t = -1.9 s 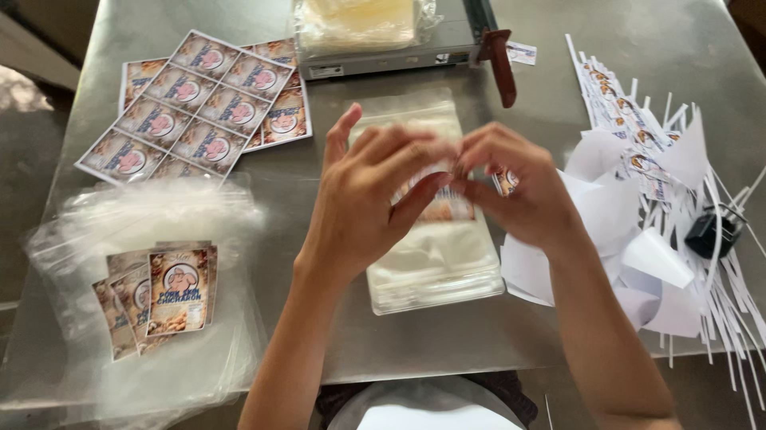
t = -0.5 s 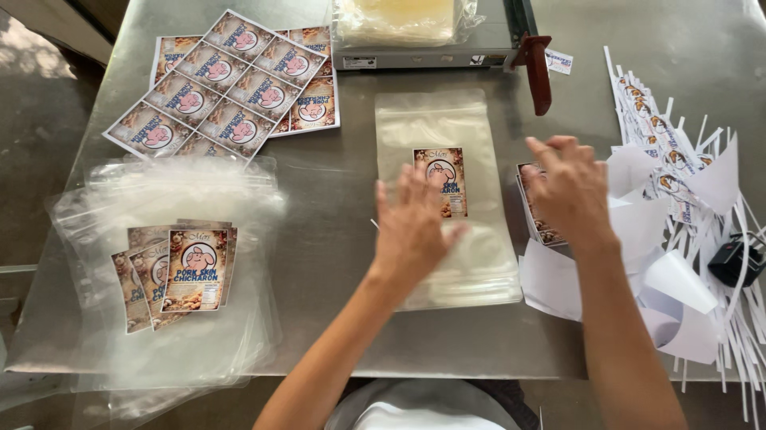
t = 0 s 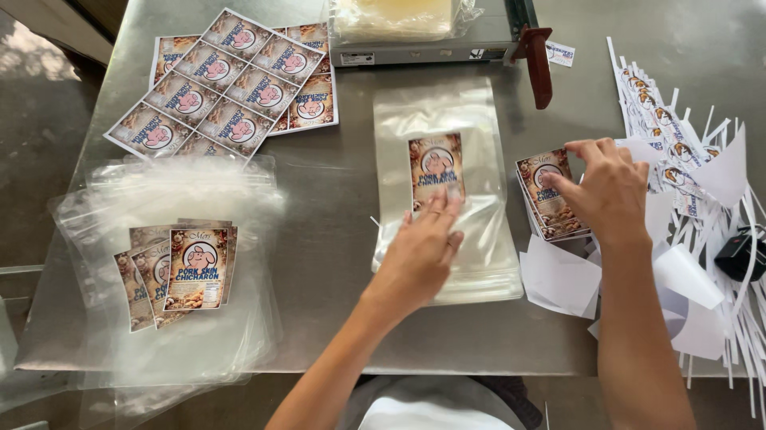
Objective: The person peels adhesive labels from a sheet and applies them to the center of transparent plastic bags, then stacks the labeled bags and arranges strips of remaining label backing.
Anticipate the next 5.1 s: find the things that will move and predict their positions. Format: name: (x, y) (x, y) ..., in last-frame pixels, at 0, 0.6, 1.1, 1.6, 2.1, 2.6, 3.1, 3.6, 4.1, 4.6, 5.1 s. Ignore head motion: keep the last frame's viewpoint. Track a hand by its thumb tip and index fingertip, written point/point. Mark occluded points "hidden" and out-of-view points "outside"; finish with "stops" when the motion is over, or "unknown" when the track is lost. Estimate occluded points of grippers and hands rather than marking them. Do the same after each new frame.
printed chicharon label: (436, 172) (432, 186) (179, 249) (147, 261) stops
clear plastic zip bag: (443, 191) (432, 201) (180, 264) (151, 272) stops
printed chicharon label: (551, 193) (538, 186) (555, 165) (418, 262) (445, 268) (490, 238) (499, 240) (495, 123) (440, 178) (438, 181) (434, 182)
left hand: (461, 230)/(457, 192) (446, 224)/(442, 199) (239, 304)/(218, 255) (458, 248)/(452, 230) (479, 260)/(480, 251) (505, 251)/(523, 241) (468, 216)/(465, 209) (455, 128)/(436, 115) (422, 185)/(411, 190) (422, 190)/(409, 163) (465, 240)/(450, 200)
right hand: (546, 179)/(569, 151) (572, 155)/(578, 153) (626, 174)/(635, 168) (478, 252)/(476, 243) (493, 259)/(496, 252) (515, 247)/(501, 225) (723, 208)/(732, 189) (536, 102)/(539, 107) (456, 156)/(465, 158) (459, 178)/(457, 148) (536, 191)/(564, 160)

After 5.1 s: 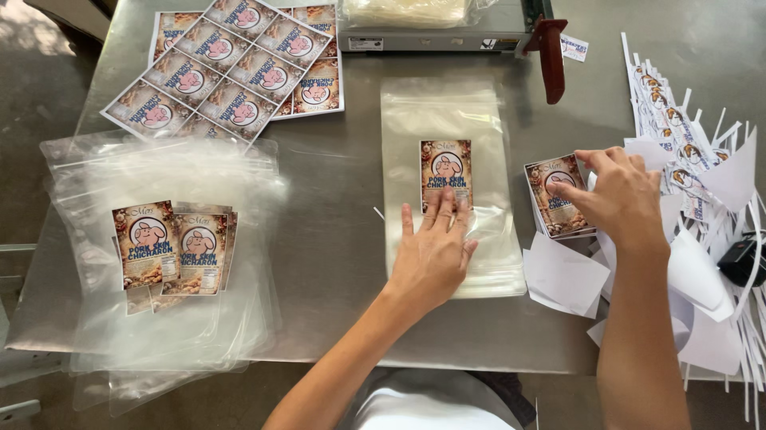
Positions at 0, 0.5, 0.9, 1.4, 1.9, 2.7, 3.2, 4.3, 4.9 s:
printed chicharon label: (446, 176) (143, 209) (158, 262) stops
clear plastic zip bag: (450, 191) (133, 203) (165, 270) stops
printed chicharon label: (559, 195) (565, 179) (439, 269) (447, 285) (494, 280) (583, 272) (512, 164) (452, 171) (444, 169)
left hand: (476, 236)/(462, 194) (208, 314)/(190, 258) (376, 294)/(331, 209) (465, 254)/(462, 242) (461, 248)/(469, 235) (539, 301)/(537, 295) (501, 159)/(489, 98) (433, 179)/(425, 152) (477, 229)/(467, 189)
right hand: (550, 188)/(580, 158) (605, 155)/(614, 156) (501, 247)/(503, 235) (481, 260)/(481, 254) (487, 247)/(482, 239) (679, 246)/(671, 240) (520, 143)/(541, 146) (458, 160)/(475, 134) (540, 177)/(574, 151)

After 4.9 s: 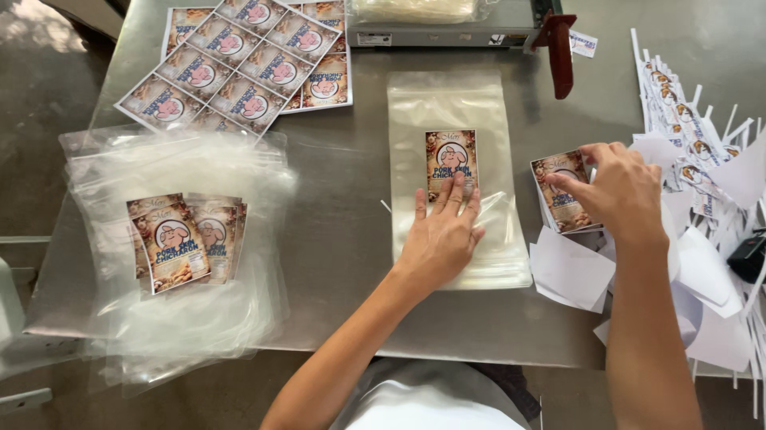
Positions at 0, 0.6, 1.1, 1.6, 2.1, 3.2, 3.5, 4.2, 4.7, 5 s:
printed chicharon label: (451, 166) (203, 217) (204, 244) stops
clear plastic zip bag: (455, 183) (202, 228) (204, 257) stops
printed chicharon label: (565, 191) (572, 187) (427, 293) (476, 277) (500, 244) (476, 142) (455, 167) (452, 169) (454, 170) (391, 157)
clear plastic zip bag: hidden (460, 187) (460, 187) (460, 187) (460, 187) (460, 187) (460, 187) (460, 187) (462, 189) (393, 147)
printed chicharon label: hidden hidden (581, 191) (581, 191) (581, 191) (581, 191) (581, 191) (581, 191) (581, 191) (601, 187)
left hand: (483, 227)/(473, 188) (240, 304)/(232, 252) (469, 255)/(464, 220) (483, 249)/(485, 236) (500, 243)/(513, 231) (456, 144)/(441, 147) (438, 166)/(423, 167) (462, 191)/(430, 135) (482, 223)/(477, 195) (355, 197)/(354, 136)
right hand: (546, 178)/(580, 153) (603, 165)/(606, 160) (490, 245)/(492, 234) (501, 246)/(499, 241) (513, 239)/(506, 230) (498, 112)/(495, 114) (472, 142)/(482, 145) (503, 173)/(530, 123) (572, 176)/(601, 160) (616, 155)/(619, 159)

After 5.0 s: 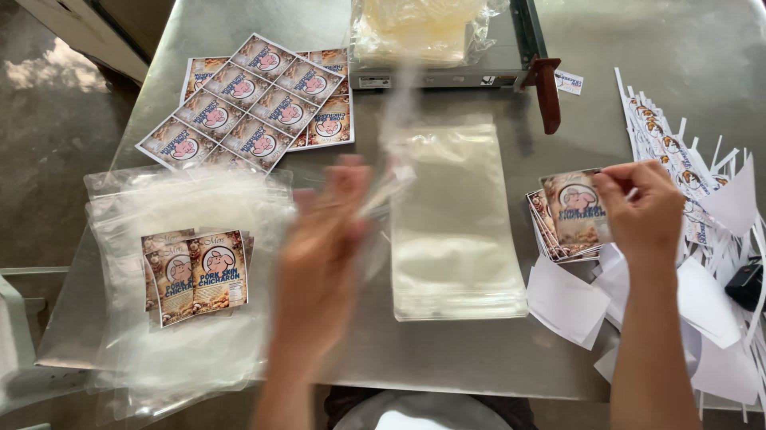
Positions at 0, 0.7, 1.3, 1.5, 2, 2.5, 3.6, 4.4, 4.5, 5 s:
printed chicharon label: (389, 186) (215, 259) stops
clear plastic zip bag: (389, 179) (217, 271) stops
printed chicharon label: (578, 208) (452, 256) (466, 269) (500, 286) (575, 325) (529, 352) (453, 188) (443, 197) (443, 197) (400, 181)
clear plastic zip bag: (455, 219) (455, 219) (455, 219) (455, 219) (455, 219) (455, 219) (455, 219) (455, 219) (455, 219) (394, 179)
left hand: (358, 223)/(356, 169) (477, 262)/(471, 219) (489, 257)/(493, 249) (499, 251)/(506, 237) (549, 298)/(547, 300) (543, 325)/(545, 330) (438, 188)/(424, 190) (451, 224)/(431, 164) (472, 241)/(447, 181) (376, 240)/(371, 183)
right hand: (602, 178)/(605, 181) (493, 253)/(495, 244) (511, 256)/(506, 252) (516, 252)/(517, 249) (579, 288)/(567, 279) (594, 321)/(576, 319) (473, 168)/(480, 169) (483, 214)/(511, 156) (525, 201)/(563, 156) (580, 195)/(598, 192)

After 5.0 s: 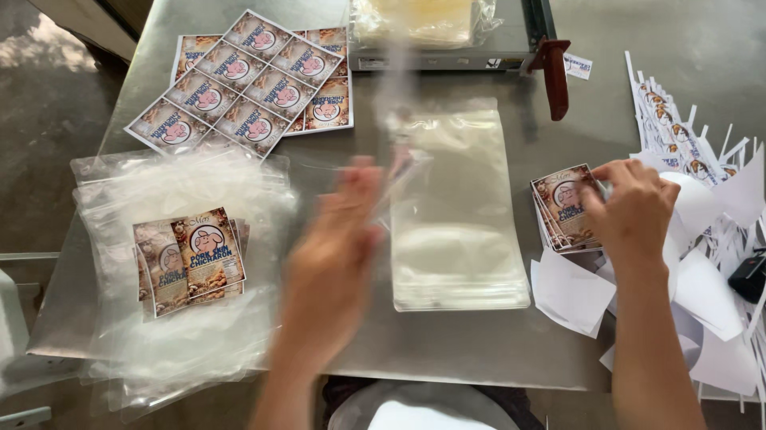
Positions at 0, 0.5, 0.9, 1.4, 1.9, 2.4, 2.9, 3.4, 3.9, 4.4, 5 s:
printed chicharon label: (401, 170) (207, 261) (207, 261) (207, 261) (207, 261) (207, 261) (207, 261) (207, 261) (207, 261) (207, 261) hidden
clear plastic zip bag: (395, 167) (209, 271) (209, 271) (209, 271) (209, 271) (209, 271) (209, 271) (209, 271) (209, 271) (209, 271) hidden
printed chicharon label: (567, 204) (529, 220) (464, 248) (465, 262) (482, 236) (472, 251) (473, 151) (448, 187) (445, 192) (408, 168) (218, 256)
clear plastic zip bag: (456, 205) (456, 205) (456, 205) (456, 205) (456, 205) (456, 205) (456, 205) (456, 205) (456, 205) (416, 166) (216, 268)
printed chicharon label: hidden (563, 200) (563, 200) (563, 200) (563, 200) (563, 200) (563, 200) (563, 200) (563, 200) (565, 197) (440, 256)
left hand: (375, 230)/(370, 171) (338, 283)/(275, 206) (481, 241)/(482, 224) (494, 258)/(496, 253) (507, 274)/(517, 267) (455, 212)/(462, 203) (447, 161)/(436, 163) (429, 194)/(418, 188) (470, 219)/(450, 165) (398, 227)/(396, 170) (417, 277)/(375, 189)
right hand: (581, 185)/(599, 182) (568, 205)/(570, 194) (504, 243)/(504, 233) (505, 261)/(507, 252) (515, 263)/(507, 253) (718, 197)/(732, 179) (505, 134)/(507, 136) (464, 174)/(479, 171) (519, 187)/(550, 142) (566, 191)/(587, 182) (487, 237)/(483, 227)

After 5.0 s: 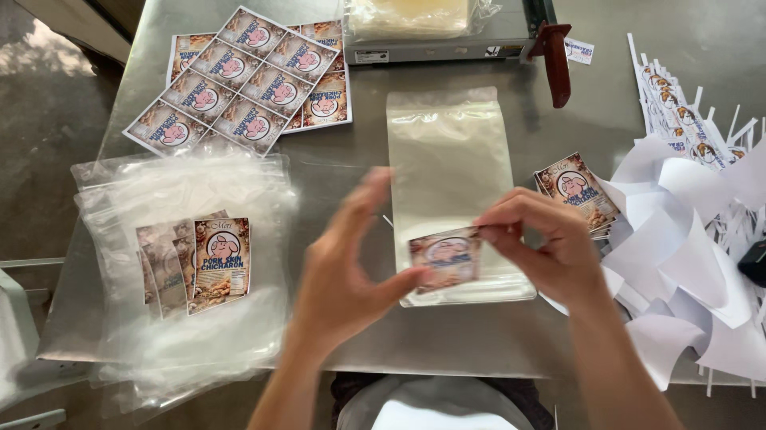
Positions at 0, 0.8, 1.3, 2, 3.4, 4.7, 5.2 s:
printed chicharon label: (445, 259) (455, 255) (478, 233) (472, 199) (205, 258) stops
printed chicharon label: (574, 191) (574, 191) (574, 191) (574, 191) (574, 191) (492, 231) (514, 232)
left hand: (422, 277)/(376, 189) (478, 247)/(477, 242) (511, 262)/(525, 260) (487, 182)/(484, 157) (490, 257)/(461, 200) (513, 206)/(517, 184) (533, 222)/(534, 216)
right hand: (490, 234)/(486, 223) (491, 245)/(495, 243) (528, 259)/(520, 257) (498, 201)/(508, 193) (538, 184)/(580, 145) (527, 195)/(534, 187) (551, 231)/(551, 221)

